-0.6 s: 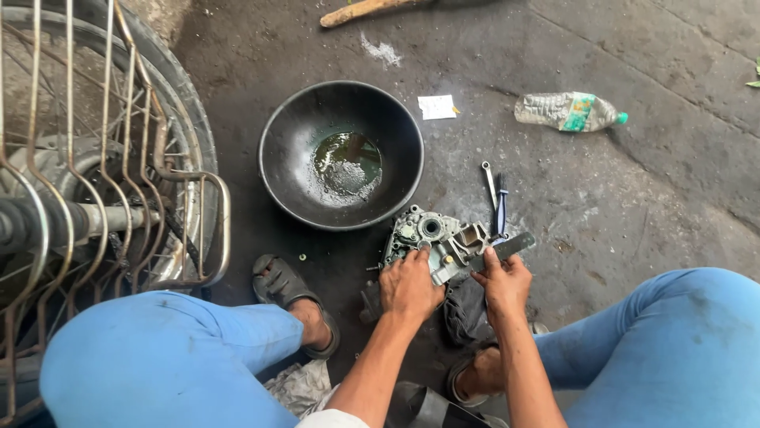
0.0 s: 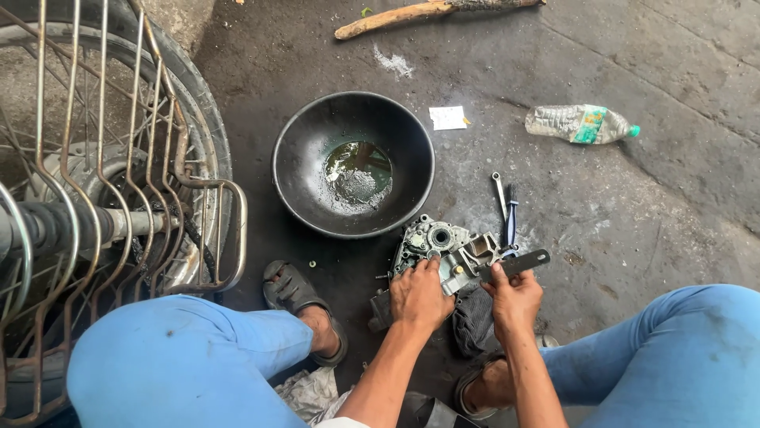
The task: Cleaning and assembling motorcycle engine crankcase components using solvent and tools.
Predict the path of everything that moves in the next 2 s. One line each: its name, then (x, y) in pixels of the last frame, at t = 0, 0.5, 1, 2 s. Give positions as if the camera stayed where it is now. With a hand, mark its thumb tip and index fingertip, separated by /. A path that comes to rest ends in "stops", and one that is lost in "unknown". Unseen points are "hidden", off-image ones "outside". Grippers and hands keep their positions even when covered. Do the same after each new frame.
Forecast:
flat dark metal scraper blade: (508, 269) (513, 271) (515, 268) (499, 237)
right hand: (496, 265)/(497, 264) (496, 268)/(500, 269) (497, 268)/(501, 268) (494, 248)/(497, 241)

